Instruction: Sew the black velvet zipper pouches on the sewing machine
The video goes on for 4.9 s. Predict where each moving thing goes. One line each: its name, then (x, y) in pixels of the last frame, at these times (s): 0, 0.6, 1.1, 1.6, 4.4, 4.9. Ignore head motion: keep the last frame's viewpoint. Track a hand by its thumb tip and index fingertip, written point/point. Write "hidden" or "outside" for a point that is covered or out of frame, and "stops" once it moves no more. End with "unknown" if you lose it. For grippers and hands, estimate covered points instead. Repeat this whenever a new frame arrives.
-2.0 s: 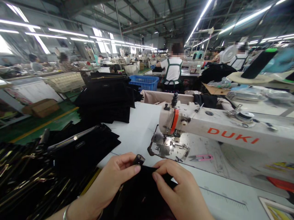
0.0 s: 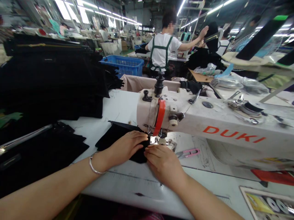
black velvet zipper pouch: (122, 141) (124, 140) (123, 141) (123, 142) (130, 131) (122, 127)
left hand: (143, 148)/(149, 140) (141, 155)/(148, 152) (141, 153)/(147, 148) (142, 160)/(150, 156) (143, 129)/(147, 129) (140, 135)/(142, 131)
right hand: (148, 157)/(142, 155) (168, 156)/(160, 151) (157, 143)/(159, 143) (152, 169)/(148, 167) (163, 128)/(161, 124) (170, 138)/(166, 134)

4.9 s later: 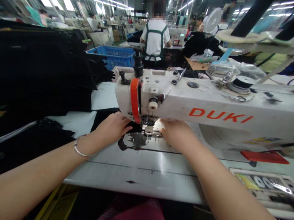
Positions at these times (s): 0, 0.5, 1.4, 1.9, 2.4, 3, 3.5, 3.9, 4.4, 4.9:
black velvet zipper pouch: (113, 119) (116, 114) (113, 119) (114, 117) (114, 116) (110, 125) (109, 139) (118, 163) (119, 160) (119, 154)
left hand: (132, 126)/(134, 122) (133, 129)/(140, 130) (136, 129)/(141, 131) (136, 132)/(142, 134) (137, 128)/(142, 131) (135, 131)/(142, 132) (128, 133)/(140, 130) (131, 134)/(138, 136) (137, 141)/(141, 139) (115, 182)/(133, 173)
right hand: (162, 128)/(158, 124) (156, 133)/(154, 136) (147, 142)/(140, 132) (149, 144)/(143, 133) (150, 144)/(143, 133) (149, 144)/(142, 132) (146, 146)/(140, 136) (146, 149)/(137, 140) (146, 151)/(138, 147) (137, 191)/(130, 187)

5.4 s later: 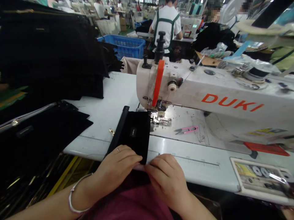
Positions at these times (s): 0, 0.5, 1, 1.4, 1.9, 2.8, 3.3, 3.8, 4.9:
black velvet zipper pouch: (130, 138) (130, 138) (130, 137) (131, 136) (130, 137) (131, 137) (132, 126) (135, 115) (135, 101)
left hand: (136, 162)/(143, 159) (134, 163)/(142, 164) (135, 159)/(142, 157) (135, 158)/(141, 159) (136, 164)/(144, 162) (133, 167)/(143, 166) unknown
right hand: (150, 171)/(144, 168) (148, 169)/(144, 168) (146, 163)/(143, 160) (146, 162)/(144, 161) (146, 170)/(143, 169) (147, 168)/(143, 165) (147, 160)/(141, 154) (149, 146)/(145, 138) (153, 129)/(150, 121)

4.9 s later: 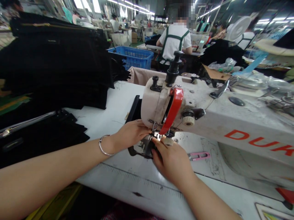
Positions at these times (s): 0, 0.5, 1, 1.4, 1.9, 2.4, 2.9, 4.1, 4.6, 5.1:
black velvet zipper pouch: (139, 115) (134, 117) (122, 145) (123, 149) (125, 148) (126, 144) (126, 146) (129, 131) (133, 122) (128, 128)
left hand: (150, 133)/(154, 134) (150, 136)/(153, 136) (146, 152)/(153, 143) (143, 174)/(152, 152) (140, 149)/(155, 150) (138, 150)/(149, 149) (143, 155)/(153, 152) (148, 151)/(153, 143) (144, 143)/(148, 141) (149, 143)/(152, 144)
right hand: (156, 150)/(153, 139) (156, 150)/(153, 140) (158, 154)/(152, 148) (161, 161)/(148, 153) (162, 164)/(151, 160) (155, 161)/(149, 151) (162, 162)/(151, 154) (157, 155)/(151, 144) (164, 145)/(167, 149) (159, 149)/(153, 145)

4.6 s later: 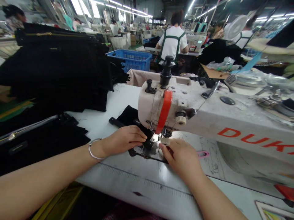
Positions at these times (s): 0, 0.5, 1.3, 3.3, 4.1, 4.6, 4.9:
black velvet zipper pouch: (132, 124) (128, 129) (129, 123) outside hidden hidden hidden
black velvet zipper pouch: (30, 153) (30, 153) (30, 153) (30, 153) (5, 162) (43, 205) outside
left hand: (143, 144)/(148, 142) (149, 144)/(151, 145) (150, 136)/(152, 138) outside (22, 123)/(14, 124) unknown
right hand: (163, 145)/(166, 150) (158, 150)/(153, 146) (159, 147)/(153, 140) unknown

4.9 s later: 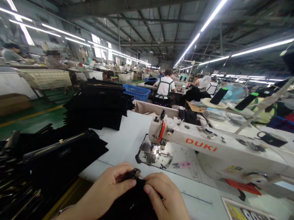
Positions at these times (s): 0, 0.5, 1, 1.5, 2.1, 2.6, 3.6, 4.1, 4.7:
black velvet zipper pouch: (131, 203) (135, 210) (133, 206) (116, 183) (132, 152) (133, 148) stops
left hand: (138, 182)/(139, 181) (137, 183)/(139, 174) (136, 180)/(138, 172) (139, 160)/(140, 156) (149, 152)/(152, 150) (147, 154)/(153, 151) (148, 158)/(153, 152) (143, 162)/(151, 160) (145, 165)/(153, 164)
right hand: (148, 188)/(143, 191) (150, 186)/(151, 190) (150, 183)/(150, 189) (141, 183)/(131, 179) (151, 164)/(149, 163) (152, 163)/(148, 161) (152, 164)/(147, 163) (163, 158)/(162, 155) (152, 170)/(151, 173)

